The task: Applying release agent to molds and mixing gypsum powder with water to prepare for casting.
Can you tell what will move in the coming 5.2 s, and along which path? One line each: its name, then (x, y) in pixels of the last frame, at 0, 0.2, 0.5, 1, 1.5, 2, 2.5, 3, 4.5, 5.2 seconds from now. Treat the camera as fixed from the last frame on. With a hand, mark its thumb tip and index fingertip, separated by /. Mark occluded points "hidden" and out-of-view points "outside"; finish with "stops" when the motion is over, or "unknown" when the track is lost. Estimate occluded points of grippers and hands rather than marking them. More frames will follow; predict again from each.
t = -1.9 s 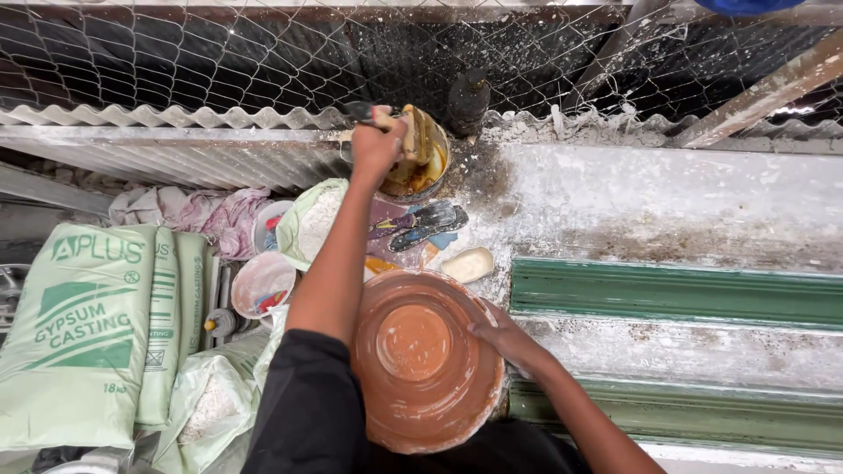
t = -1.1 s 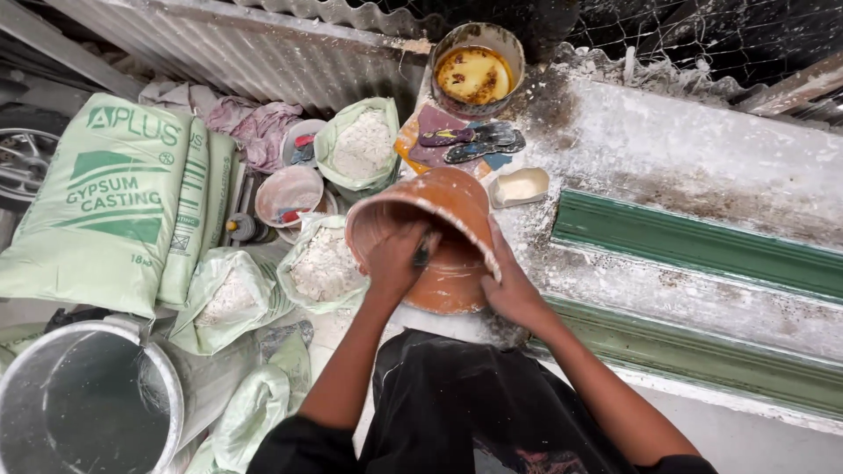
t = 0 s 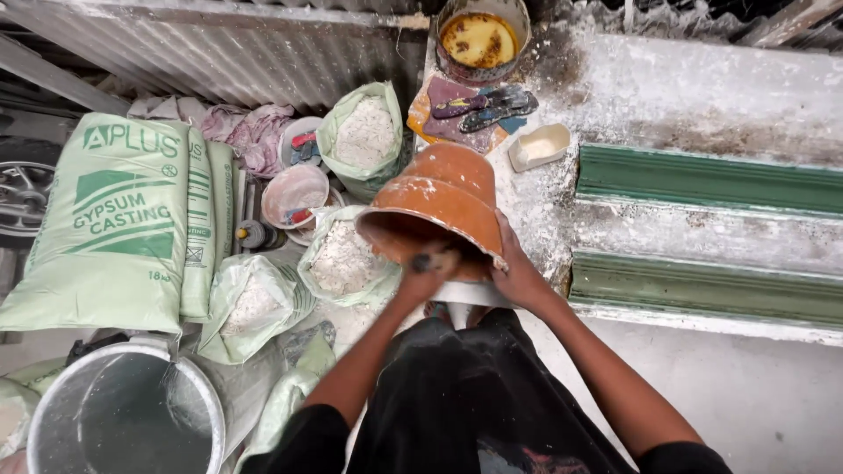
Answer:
orange plastic pot mold: (435, 213) (427, 211) (450, 209) (444, 206) (433, 205) (442, 211) (436, 206) (456, 215) (448, 212) (443, 213)
wooden-handled paintbrush: (429, 259) (435, 253) (443, 242) (429, 227) (423, 259) (441, 230) (449, 270) (441, 250) (445, 228) (428, 259)
left hand: (441, 257)/(436, 246) (415, 248)/(412, 233) (459, 246)/(454, 229) (419, 227)/(414, 225) (425, 244)/(423, 233) (450, 220)/(445, 208) (457, 263)/(449, 244) (455, 253)/(451, 246) (447, 228)/(442, 217) (443, 260)/(439, 247)
right hand: (492, 264)/(501, 205) (483, 270)/(501, 215) (505, 257)/(515, 187) (500, 271)/(515, 210) (486, 271)/(508, 218) (496, 268)/(507, 202) (489, 272)/(508, 217) (502, 273)/(520, 205) (503, 259)/(509, 193) (497, 272)/(520, 222)

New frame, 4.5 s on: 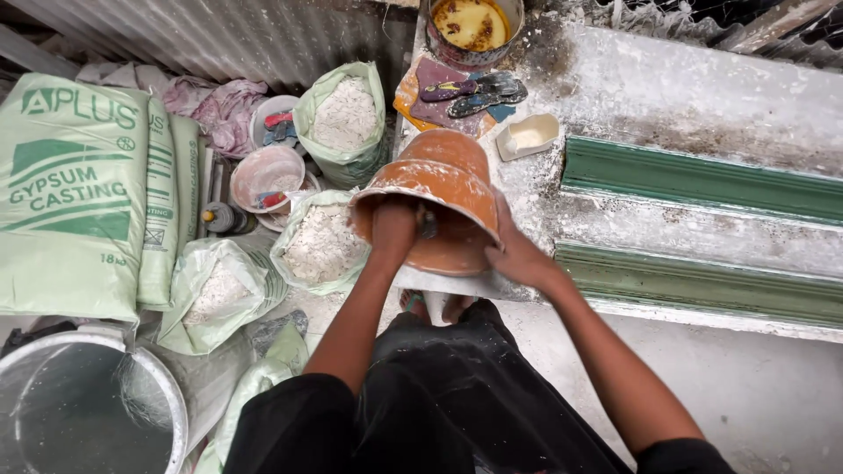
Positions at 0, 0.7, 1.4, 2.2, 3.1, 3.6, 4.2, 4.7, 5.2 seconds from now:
orange plastic pot mold: (432, 201) (425, 203) (417, 195) (429, 223) (426, 228) (440, 206) (568, 351) outside outside
wooden-handled paintbrush: (425, 219) (407, 249) (417, 218) (423, 222) (434, 213) (439, 208) (450, 34) outside hidden
left hand: (428, 218)/(422, 207) (423, 251)/(419, 238) (424, 221)/(417, 203) (445, 219)/(442, 207) (451, 234)/(453, 222) (463, 215)/(455, 209) (445, 50)/(444, 39) (494, 32)/(473, 16) outside/(829, 467)
right hand: (487, 251)/(494, 183) (479, 264)/(503, 214) (475, 258)/(488, 192) (483, 213)/(501, 180) (442, 177)/(426, 153) (486, 165)/(481, 143) (584, 416)/(585, 402) outside outside

